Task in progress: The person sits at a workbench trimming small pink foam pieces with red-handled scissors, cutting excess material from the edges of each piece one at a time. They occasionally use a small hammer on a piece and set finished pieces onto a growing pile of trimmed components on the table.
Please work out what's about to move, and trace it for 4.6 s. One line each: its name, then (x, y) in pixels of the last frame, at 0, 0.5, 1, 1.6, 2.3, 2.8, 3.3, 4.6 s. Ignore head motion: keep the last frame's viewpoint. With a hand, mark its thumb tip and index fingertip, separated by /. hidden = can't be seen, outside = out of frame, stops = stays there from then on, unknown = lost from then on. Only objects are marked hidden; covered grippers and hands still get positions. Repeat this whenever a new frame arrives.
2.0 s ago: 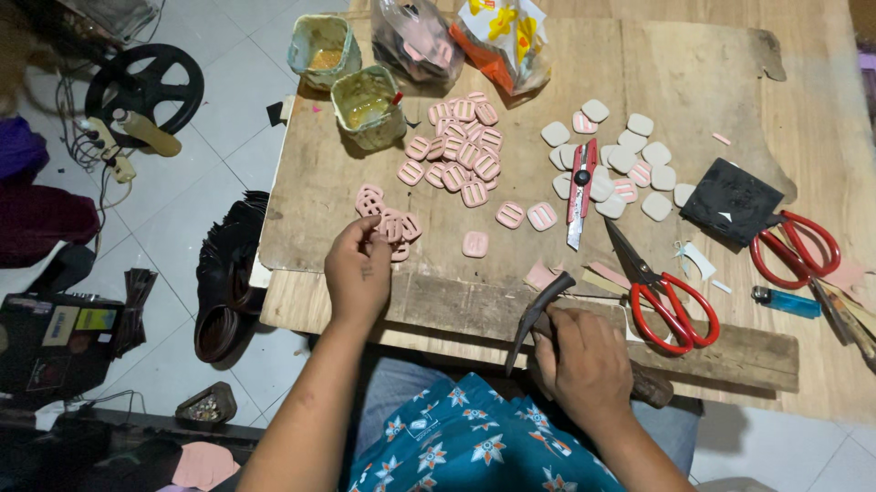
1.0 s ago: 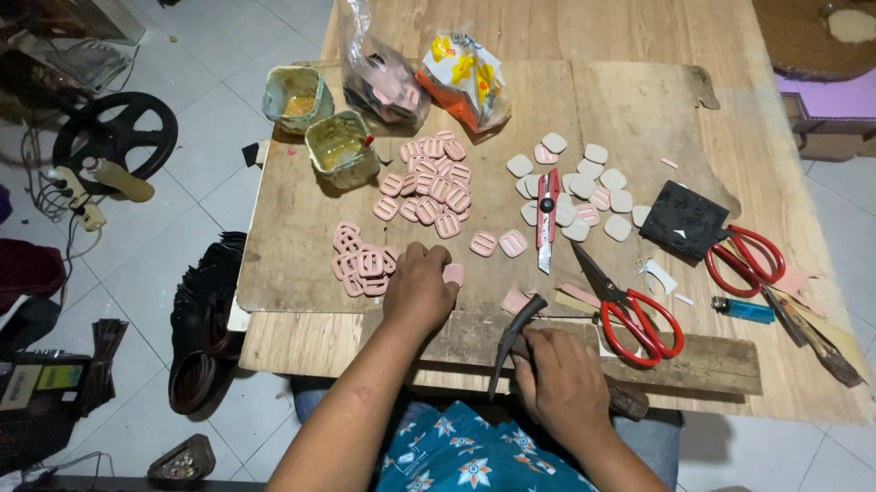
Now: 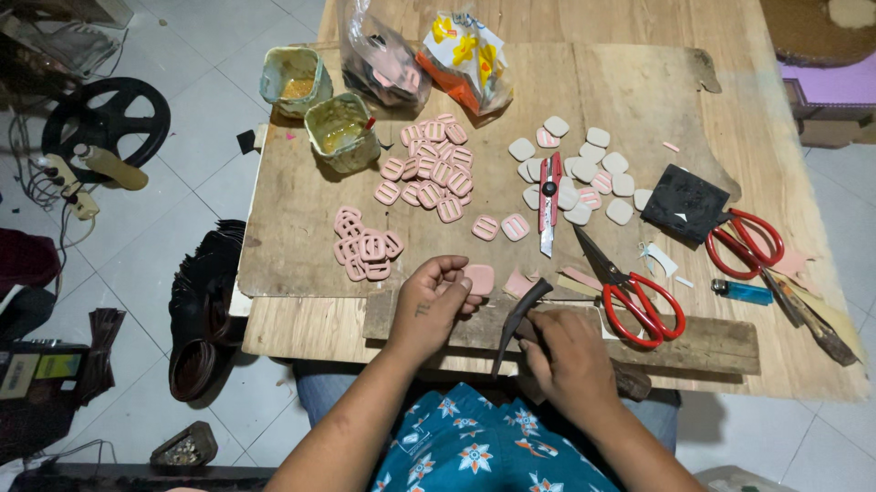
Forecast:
small hammer with wooden handle: (527, 328) (554, 363) (539, 380) (557, 380) (571, 365) (545, 392) (556, 407) (546, 301)
pink foam buckle piece: (478, 279) (484, 296) (501, 318) (492, 314) (519, 351) (505, 320) (509, 349) (483, 308)
left hand: (466, 281)/(468, 267) (471, 299)/(474, 285) (489, 329)/(499, 321) (481, 325)/(483, 318) (503, 348)/(513, 343) (496, 335)/(496, 328) (493, 346)/(494, 351) (480, 335)/(479, 327)
right hand: (526, 346)/(533, 316) (542, 370)/(546, 338) (529, 381)/(527, 354) (529, 377)/(552, 357) (540, 365)/(560, 349) (514, 391)/(535, 377) (509, 394)/(544, 390) (532, 331)/(544, 306)

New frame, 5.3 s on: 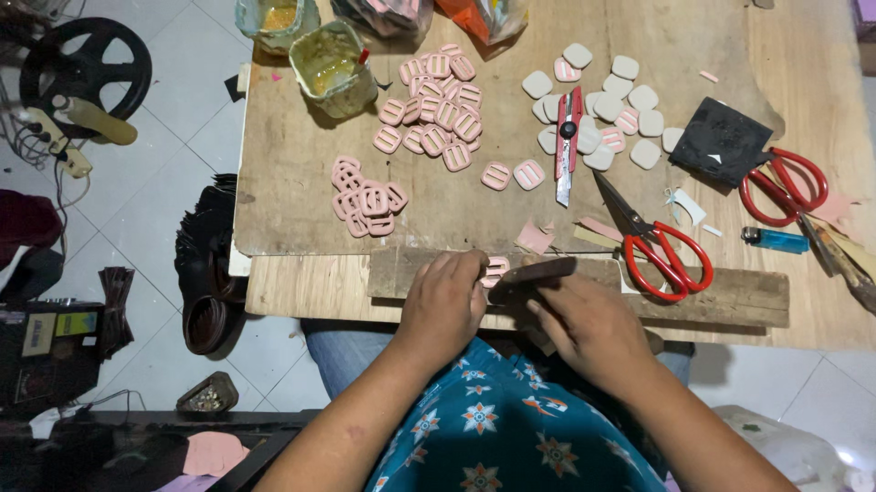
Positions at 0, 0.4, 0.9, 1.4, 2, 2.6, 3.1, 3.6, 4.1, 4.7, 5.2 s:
small hammer with wooden handle: (537, 277) (583, 279) (578, 281) (561, 288) (541, 275) (540, 282) (574, 294) (594, 328) (587, 336) (571, 336) (555, 347)
pink foam buckle piece: (494, 271) (498, 257) (500, 273) (502, 270) (496, 265) (490, 270) (495, 260) (501, 271) (511, 270) (518, 287) (510, 280)
left hand: (480, 288)/(482, 265) (492, 276)/(492, 254) (482, 284)/(490, 272) (503, 293)/(503, 268) (494, 292)/(492, 271) (495, 292)/(482, 244) (490, 268)/(493, 253) (490, 278)/(495, 253) (497, 282)/(498, 282) (504, 299)/(510, 293) (491, 287)/(497, 284)
right hand: (536, 309)/(536, 284) (573, 312)/(576, 288) (569, 307)/(565, 293) (559, 314)/(554, 294) (542, 299)/(541, 270) (544, 309)/(537, 275) (580, 326)/(590, 291) (565, 333)/(581, 302) (551, 339)/(562, 315) (541, 343)/(550, 312) (539, 348)/(541, 318)

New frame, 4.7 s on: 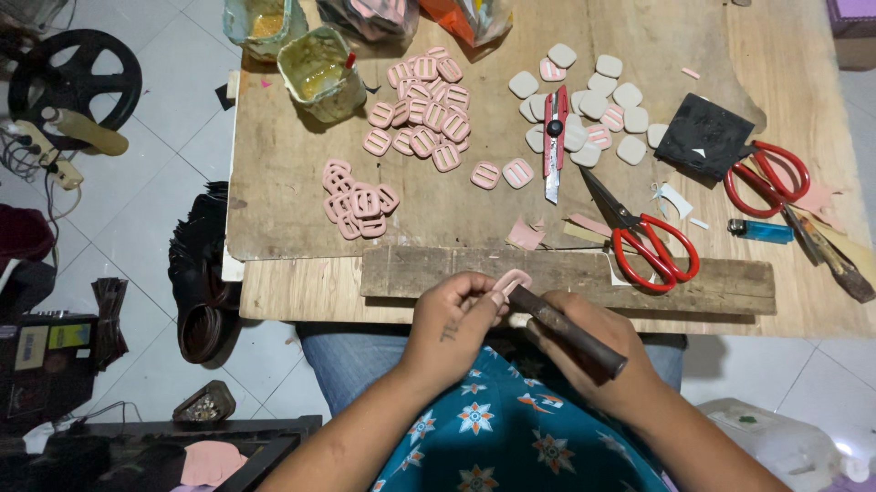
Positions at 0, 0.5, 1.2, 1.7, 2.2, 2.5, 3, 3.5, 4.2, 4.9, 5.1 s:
small hammer with wooden handle: (564, 331) (548, 343) (559, 330) (554, 279) (543, 277) (554, 283) (562, 326) (551, 332) (560, 320) (522, 271) (524, 283)
pink foam buckle piece: (511, 284) (503, 278) (495, 266) (488, 269) (487, 270) (482, 248) (498, 262) (500, 277) (497, 277) (482, 273) (484, 274)
left hand: (497, 297)/(503, 291) (484, 286)/(490, 283) (476, 286)/(479, 275) (490, 288)/(475, 246) (491, 287)/(478, 249) (469, 256)/(471, 244) (485, 274)/(493, 256) (489, 289)/(499, 273) (474, 285)/(481, 273) (490, 299)/(482, 283) (488, 301)/(482, 287)
right hand: (534, 339)/(543, 308) (532, 344)/(534, 314) (536, 332)/(548, 308) (543, 299)/(546, 277) (537, 295)/(532, 272) (571, 313)/(573, 266) (547, 335)/(540, 284) (532, 338)/(530, 295) (547, 333)/(555, 305) (519, 293)/(511, 255) (522, 302)/(511, 264)

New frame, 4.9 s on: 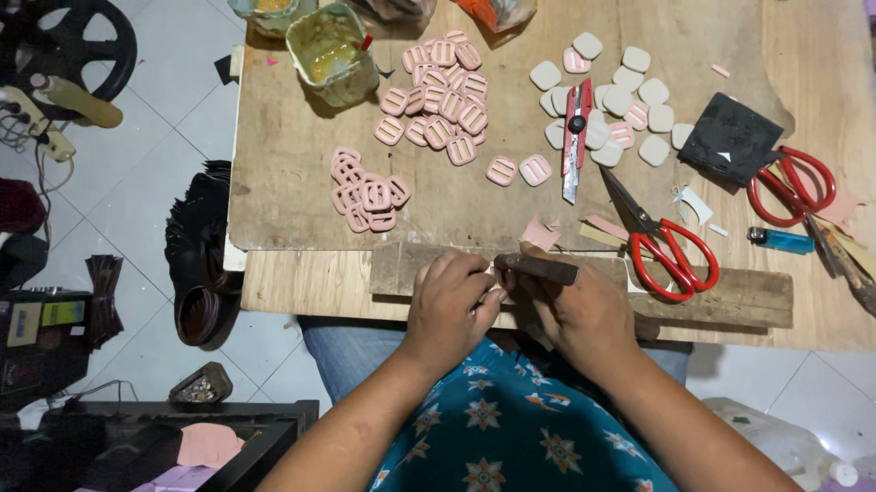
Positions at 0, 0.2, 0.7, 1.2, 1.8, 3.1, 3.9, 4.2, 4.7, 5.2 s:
small hammer with wooden handle: (535, 272) (536, 284) (542, 272) (572, 294) (587, 312) (566, 325) (573, 295) (575, 272) (535, 297) (530, 300)
pink foam buckle piece: (493, 272) (495, 272) (494, 278) (488, 263) (502, 294) (506, 293) (503, 268) stops
left hand: (500, 298)/(493, 282) (497, 300)/(492, 286) (499, 300)/(491, 287) (479, 263)/(482, 246) (500, 298)/(509, 280) (493, 294)/(505, 287) (485, 286)/(488, 275) (485, 297)/(486, 275) (488, 294)/(486, 268) (483, 295)/(487, 263)
right hand: (530, 294)/(525, 256) (532, 303)/(524, 264) (534, 290)/(531, 258) (580, 323)/(595, 281) (560, 326)/(557, 304) (538, 334)/(543, 313) (561, 310)/(577, 284) (557, 296)/(565, 267) (541, 322)/(528, 276) (534, 324)/(521, 278)

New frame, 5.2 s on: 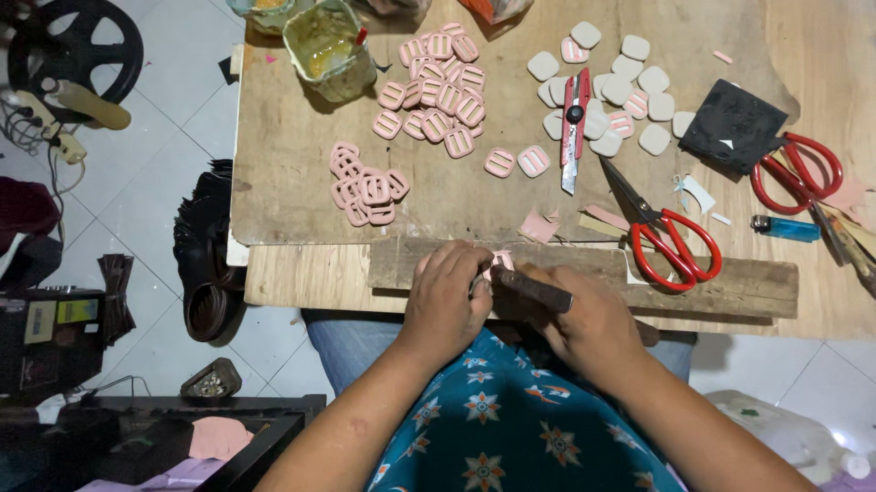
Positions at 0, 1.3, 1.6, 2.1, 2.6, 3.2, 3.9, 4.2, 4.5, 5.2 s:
small hammer with wooden handle: (530, 292) (580, 255) (578, 244) (574, 233) (577, 227) (577, 227) (577, 227) (570, 225) stops
pink foam buckle piece: (498, 264) (498, 266) (498, 267) (496, 269) (496, 270) (498, 268) (491, 254) (468, 234) stops
left hand: (483, 287)/(487, 256) (496, 285)/(489, 257) (496, 286)/(487, 258) (495, 288)/(483, 259) (493, 289)/(485, 262) (498, 286)/(489, 260) (483, 261)/(483, 253) (453, 235)/(464, 227) (461, 240)/(460, 214) (454, 235)/(458, 221)
right hand: (534, 316)/(520, 270) (563, 259)/(566, 247) (553, 217)/(552, 214) (553, 202)/(550, 204) (709, 325)/(743, 249) (734, 422)/(772, 328) (600, 278)/(625, 224) (560, 240)/(588, 210) (559, 239)/(581, 212) (568, 235)/(583, 213)

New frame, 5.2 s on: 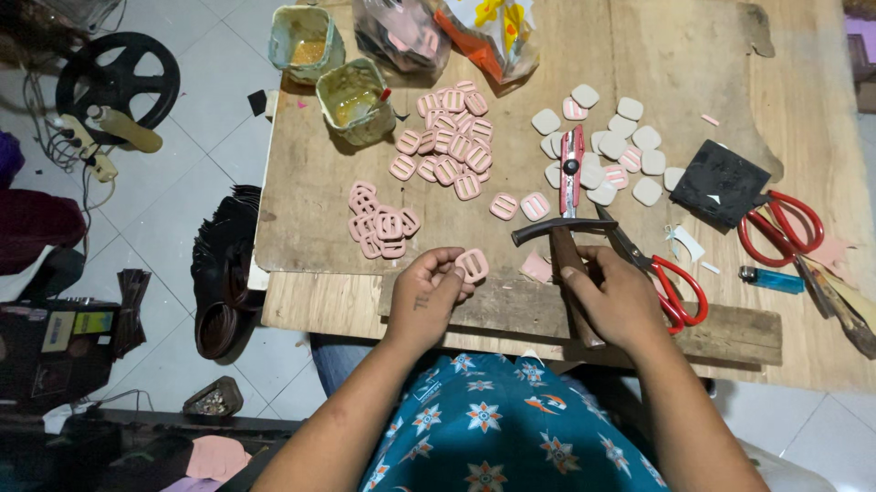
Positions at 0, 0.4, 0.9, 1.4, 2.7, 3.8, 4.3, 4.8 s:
red-handled scissors: (647, 267) (647, 267) (647, 267) (647, 267) (644, 266) (571, 347) (566, 348) (558, 346)
pink foam buckle piece: (471, 265) (398, 227) hidden hidden hidden hidden hidden hidden
pink foam buckle piece: (467, 186) (467, 186) (467, 186) (466, 184) (491, 241) (510, 247) (506, 250) (502, 255)
left hand: (460, 268)/(464, 256) (393, 234)/(393, 222) (435, 223)/(436, 208) (468, 197)/(470, 186) (481, 247)/(482, 228) (490, 245)/(496, 232) (490, 253)/(496, 243) (487, 258)/(489, 250)
right hand: (567, 273)/(582, 253) (568, 273)/(583, 253) (568, 276)/(585, 252) (564, 278)/(579, 254) (644, 290)/(675, 272) (578, 371)/(545, 360) (565, 369)/(547, 363) (554, 366)/(540, 361)

